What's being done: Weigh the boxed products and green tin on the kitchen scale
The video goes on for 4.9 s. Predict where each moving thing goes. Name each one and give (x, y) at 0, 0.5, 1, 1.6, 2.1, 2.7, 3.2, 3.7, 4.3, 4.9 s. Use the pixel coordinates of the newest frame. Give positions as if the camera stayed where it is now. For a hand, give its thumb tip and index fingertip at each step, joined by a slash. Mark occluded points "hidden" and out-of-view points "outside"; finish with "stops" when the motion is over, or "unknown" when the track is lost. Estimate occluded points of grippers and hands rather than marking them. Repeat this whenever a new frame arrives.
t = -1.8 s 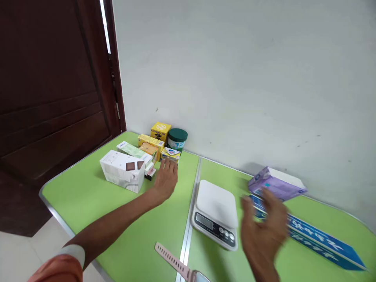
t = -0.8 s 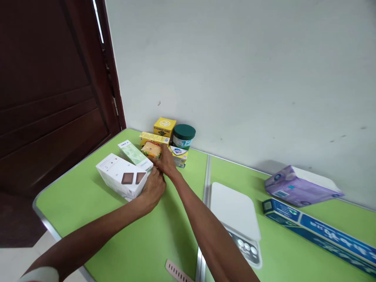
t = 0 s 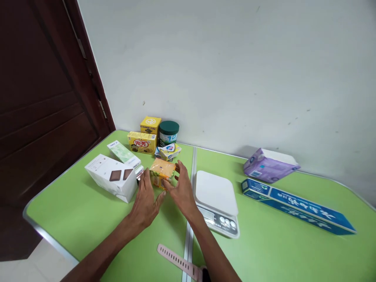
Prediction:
orange tissue pack: (163, 172) (171, 171) (228, 185) (223, 183) (229, 181) (368, 177) (309, 168) (309, 166) (304, 167) (304, 167)
purple soft pack: (270, 166) (270, 166) (270, 166) (270, 166) (270, 166) (270, 166) (274, 163) (272, 157) stops
long blue toothpaste box: (295, 206) (295, 206) (295, 206) (295, 206) (295, 206) (295, 206) (295, 206) (295, 206) (293, 202) (306, 195)
left hand: (163, 190)/(148, 169) (177, 188)/(167, 171) (237, 208)/(222, 188) (211, 189)/(196, 164) (230, 191)/(225, 177) (353, 182)/(357, 165) (286, 169)/(273, 143) (277, 165)/(264, 150) (287, 199)/(270, 173) (281, 195)/(273, 174)
right hand: (165, 178)/(175, 161) (177, 180)/(183, 163) (238, 192)/(239, 174) (280, 198)/(260, 189) (234, 197)/(240, 178) (364, 188)/(373, 171) (321, 179)/(314, 164) (319, 175)/(312, 160) (348, 216)/(354, 200) (345, 212)/(364, 207)

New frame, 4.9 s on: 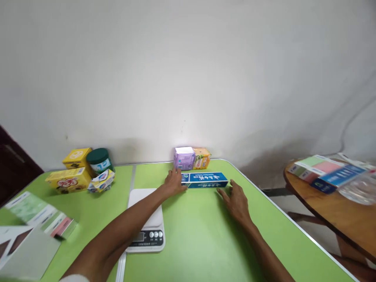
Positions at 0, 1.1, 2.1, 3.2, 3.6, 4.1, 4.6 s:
white box with chocolate pictures: (23, 252) outside outside stops
light green toothpaste box: (31, 209) (31, 209) (47, 209) (50, 224) (132, 206) (140, 208) (141, 207)
left hand: (188, 188)/(183, 172) outside unknown
right hand: (219, 185)/(228, 176) outside/(38, 228) (58, 233)/(68, 214) (62, 245)/(72, 216) (147, 222)/(150, 194) (174, 205)/(173, 195) (164, 212)/(165, 200)

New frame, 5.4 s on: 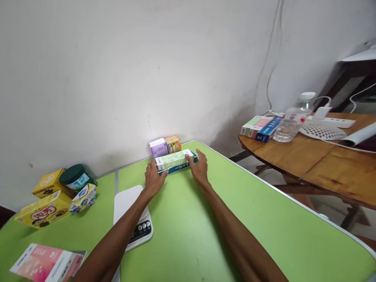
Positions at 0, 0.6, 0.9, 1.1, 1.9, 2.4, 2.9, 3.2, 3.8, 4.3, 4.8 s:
pink toothpaste box: (44, 263) (44, 263) (44, 263) (44, 263) (42, 260) (123, 207) (127, 206) (126, 206) (165, 160) (171, 150) (170, 151)
left hand: (166, 172)/(157, 160) (161, 165)/(155, 159) (159, 185)/(148, 170) (121, 244)/(111, 221) outside/(12, 264) (100, 226)/(101, 214) (98, 228)/(96, 216) (102, 230)/(102, 215) (151, 173)/(146, 164) (162, 160)/(155, 151) (99, 260)/(91, 237)
right hand: (187, 155)/(193, 151) (178, 153)/(185, 152) (170, 168)/(176, 164) (133, 190)/(137, 184) (58, 269)/(57, 242) (134, 213)/(128, 198) (154, 200)/(155, 197) (145, 209)/(146, 198) (180, 160)/(178, 156) (182, 147)/(183, 146) (145, 214)/(148, 201)

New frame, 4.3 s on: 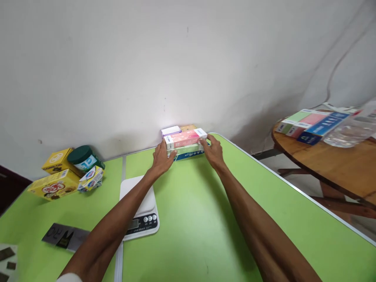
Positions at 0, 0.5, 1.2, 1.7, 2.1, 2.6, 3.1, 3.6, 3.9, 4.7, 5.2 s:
white box with chocolate pictures: (8, 263) (8, 263) (8, 263) (8, 263) (8, 263) (8, 263) (8, 263) (8, 263) (8, 263) (8, 263) (12, 257)
silver and black toothpaste box: (66, 237) (66, 237) (72, 238) (119, 198) (135, 190) (135, 190) (136, 188) (180, 129) stops
left hand: (176, 150)/(167, 139) (100, 249)/(94, 223) (49, 241)/(51, 232) (88, 216)/(91, 203) (101, 204)/(103, 194) (108, 207)/(106, 192) (113, 203)/(113, 187) (171, 139)/(161, 132) (172, 139)/(162, 130) outside outside
right hand: (201, 138)/(202, 137) (153, 208)/(156, 195) (88, 251)/(85, 239) (132, 207)/(128, 189) (157, 186)/(158, 177) (163, 190)/(157, 187) (158, 191)/(152, 179) (201, 120)/(197, 120) (199, 123)/(197, 124) outside/(35, 256) outside/(27, 251)

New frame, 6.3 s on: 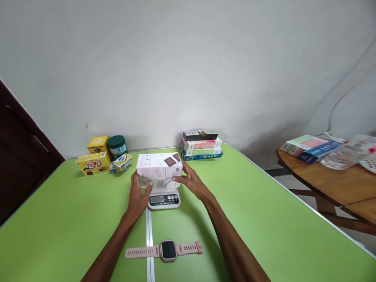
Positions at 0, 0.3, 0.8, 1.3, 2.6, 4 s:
white box with chocolate pictures: (159, 172) (159, 170) (159, 170) (165, 168) (211, 154) (211, 154)
stack of yellow and white soap boxes: (121, 163) (121, 163) (121, 163) (121, 163) (121, 163) (116, 183)
left hand: (151, 181)/(143, 170) (137, 182)/(132, 174) (140, 183)/(135, 174) (157, 173)/(152, 157) (185, 186)/(177, 168) (121, 196)/(112, 175)
right hand: (173, 176)/(172, 157) (187, 175)/(183, 168) (185, 179)/(180, 171) (177, 179)/(178, 170) (217, 181)/(229, 176) (115, 177)/(119, 174)

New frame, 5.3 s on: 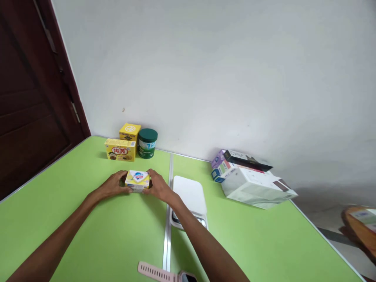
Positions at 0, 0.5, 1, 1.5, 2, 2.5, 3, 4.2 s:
stack of yellow and white soap boxes: (137, 181) (183, 183) (197, 191) (197, 191) (197, 188) (240, 204) (297, 225) (266, 219)
left hand: (132, 191)/(133, 177) (175, 194)/(171, 181) (187, 200)/(180, 176) (167, 190)/(162, 185) (188, 199)/(185, 182) (222, 210)/(219, 195) (268, 227)/(268, 212) (122, 170)/(109, 162)
right hand: (143, 194)/(144, 178) (188, 199)/(193, 183) (207, 206)/(213, 181) (224, 208)/(218, 208) (199, 203)/(202, 182) (241, 220)/(246, 202) (303, 239)/(297, 220) (141, 193)/(144, 181)

